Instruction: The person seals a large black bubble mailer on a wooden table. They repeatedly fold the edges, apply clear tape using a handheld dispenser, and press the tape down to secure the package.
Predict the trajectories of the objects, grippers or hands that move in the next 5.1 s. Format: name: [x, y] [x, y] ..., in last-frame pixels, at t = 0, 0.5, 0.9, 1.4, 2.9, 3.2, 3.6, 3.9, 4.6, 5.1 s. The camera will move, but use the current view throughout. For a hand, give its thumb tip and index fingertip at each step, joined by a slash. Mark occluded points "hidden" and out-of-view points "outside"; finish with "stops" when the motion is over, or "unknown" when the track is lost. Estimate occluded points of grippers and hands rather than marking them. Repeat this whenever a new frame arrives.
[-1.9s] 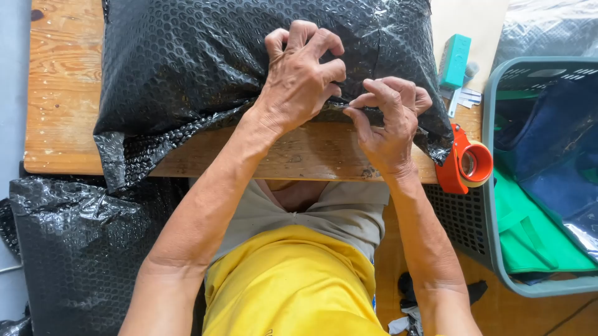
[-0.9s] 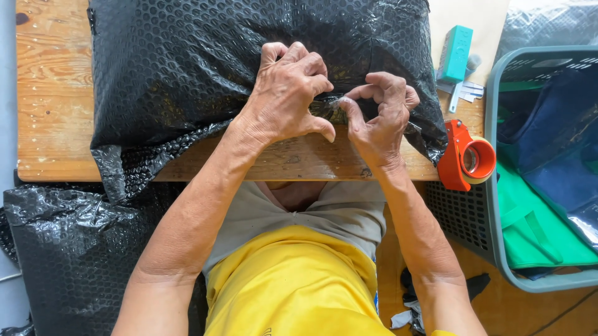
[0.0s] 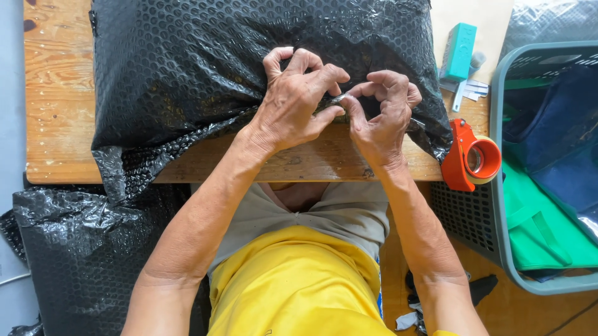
large black bubble mailer: [260, 69] [264, 68] [266, 63] [266, 52] [262, 50] [261, 51] [262, 59] [262, 62] [265, 61] [259, 58]
left hand: [337, 108]/[344, 81] [327, 86]/[344, 71] [340, 53]/[357, 60] [330, 99]/[341, 48] [326, 96]/[321, 47] [329, 93]/[318, 47] [324, 111]/[315, 65] [317, 94]/[315, 65] [308, 90]/[322, 84] [273, 87]/[271, 61]
right hand: [346, 96]/[370, 81] [344, 95]/[371, 81] [345, 96]/[370, 83] [340, 95]/[370, 79] [334, 86]/[388, 47] [349, 72]/[381, 55] [327, 81]/[385, 56] [327, 78]/[386, 57] [348, 83]/[382, 59] [304, 92]/[383, 57]

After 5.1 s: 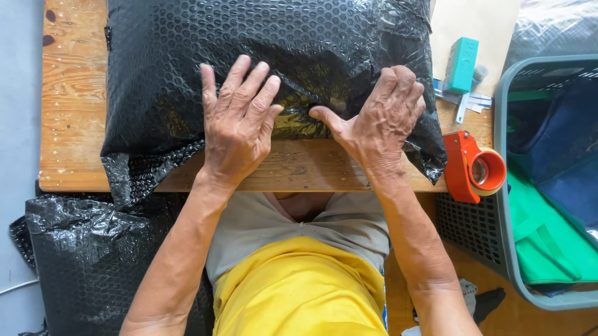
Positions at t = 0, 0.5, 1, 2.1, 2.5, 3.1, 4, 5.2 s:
large black bubble mailer: [266, 75] [264, 78] [261, 78] [269, 79] [269, 81] [269, 82] [271, 84] [278, 87]
orange tape dispenser: [474, 169] [474, 169] [474, 169] [474, 169] [474, 169] [474, 169] [474, 169] [403, 232]
left hand: [280, 102]/[278, 78] [297, 105]/[251, 48] [289, 95]/[243, 39] [404, 151]/[397, 160] [402, 146]/[403, 153] [402, 140]/[410, 143] [413, 132]/[409, 141] [369, 186]/[371, 171]
right hand: [309, 107]/[387, 73] [311, 108]/[388, 69] [489, 136]/[507, 124] [411, 150]/[438, 130] [411, 158]/[440, 133] [424, 152]/[443, 133] [463, 162]/[463, 157] [394, 232]/[402, 207]

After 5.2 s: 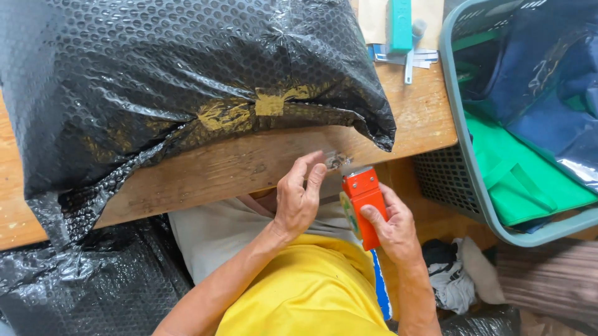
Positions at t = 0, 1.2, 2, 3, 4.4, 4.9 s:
orange tape dispenser: [364, 205] [301, 233] [332, 221] [437, 125] stops
strip of clear tape: hidden [280, 193] hidden [332, 178] [366, 152] [356, 116]
left hand: [322, 167]/[323, 152] [271, 174]/[263, 163] [327, 230]/[340, 215] [275, 179]/[310, 149] [338, 95]/[354, 72] [341, 112]/[358, 77]
right hand: [362, 206]/[366, 180] [303, 252]/[308, 208] [327, 237]/[326, 205] [365, 189]/[359, 170] [369, 161]/[383, 156] [351, 130]/[378, 110]

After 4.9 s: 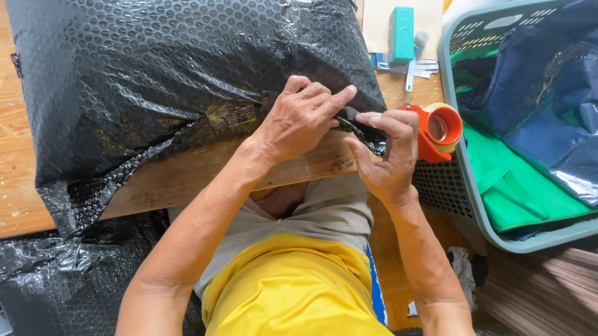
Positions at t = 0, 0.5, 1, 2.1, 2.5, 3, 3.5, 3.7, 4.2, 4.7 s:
large black bubble mailer: [196, 79] [189, 86] [181, 91] [189, 89] [191, 87] [195, 83] [192, 81] [194, 80] [193, 77] [188, 71]
strip of clear tape: [351, 121] [347, 141] [336, 134] [344, 118] [340, 120] [338, 121] [334, 122] [335, 125] [335, 120] [334, 116]
left hand: [338, 118]/[355, 84] [333, 106]/[350, 93] [322, 102]/[347, 98] [335, 112]/[340, 90] [334, 117]/[346, 91] [328, 95]/[327, 96] [325, 104]/[329, 107] [324, 108]/[329, 110] [320, 134]/[336, 86] [327, 115]/[331, 73]
right hand: [346, 134]/[373, 117] [356, 139]/[362, 139] [343, 142]/[346, 131] [354, 118]/[411, 72] [342, 120]/[368, 86] [345, 123]/[364, 112] [346, 125]/[365, 110] [347, 126]/[365, 118] [341, 121]/[367, 117] [339, 110]/[369, 102]

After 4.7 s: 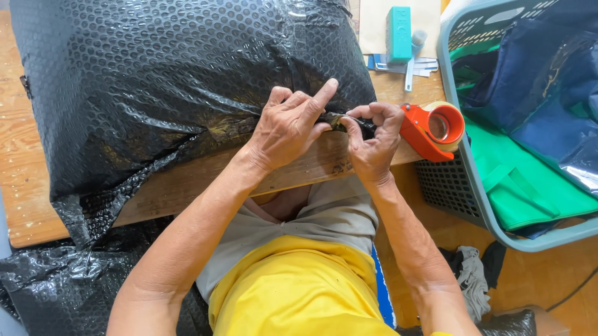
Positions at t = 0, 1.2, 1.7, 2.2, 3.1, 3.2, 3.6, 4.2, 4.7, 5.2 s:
large black bubble mailer: [192, 84] [187, 73] [185, 72] [185, 73] [187, 75] [185, 77] [189, 78] [191, 79] [196, 85] [199, 83]
strip of clear tape: [336, 121] [336, 113] [335, 110] [336, 109] [341, 113] [341, 114] hidden hidden hidden [326, 114]
left hand: [329, 120]/[331, 80] [338, 98]/[324, 75] [332, 82]/[322, 83] [331, 79]/[323, 81] [338, 94]/[323, 76] [336, 94]/[323, 77] [323, 74]/[322, 67] [290, 88]/[281, 57] [273, 88]/[274, 59] [297, 100]/[295, 59]
right hand: [341, 116]/[371, 107] [341, 107]/[372, 96] [341, 94]/[359, 91] [347, 87]/[361, 89] [349, 97]/[356, 87] [349, 92]/[358, 88] [321, 110]/[359, 91] [301, 89]/[342, 57] [275, 121]/[283, 82] [396, 125]/[414, 107]

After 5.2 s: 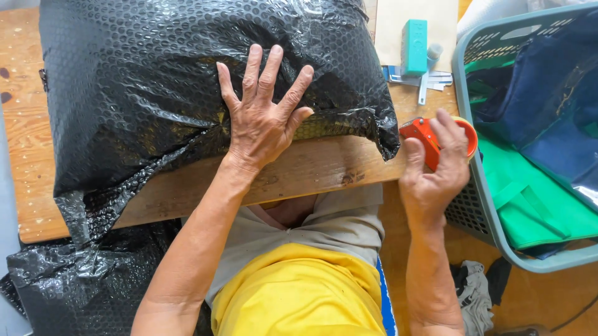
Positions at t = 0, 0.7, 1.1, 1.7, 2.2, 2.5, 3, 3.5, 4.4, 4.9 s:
orange tape dispenser: [432, 142] [439, 135] [436, 138] [448, 145] stops
left hand: [312, 109]/[312, 69] [308, 107]/[305, 80] [265, 121]/[226, 81] [186, 116]/[135, 69] [362, 176]/[372, 164] [371, 158]/[367, 161] [378, 150]/[378, 153] [380, 146]/[383, 145] [367, 142]/[372, 144] [366, 142]/[372, 143]
right hand: [411, 138]/[430, 121] [412, 153]/[442, 138] [415, 150]/[451, 126] [361, 146]/[389, 133] [365, 169]/[386, 163] [373, 166]/[372, 160] [378, 158]/[376, 152] [365, 157]/[381, 151] [358, 158]/[369, 153] [370, 150]/[374, 157]

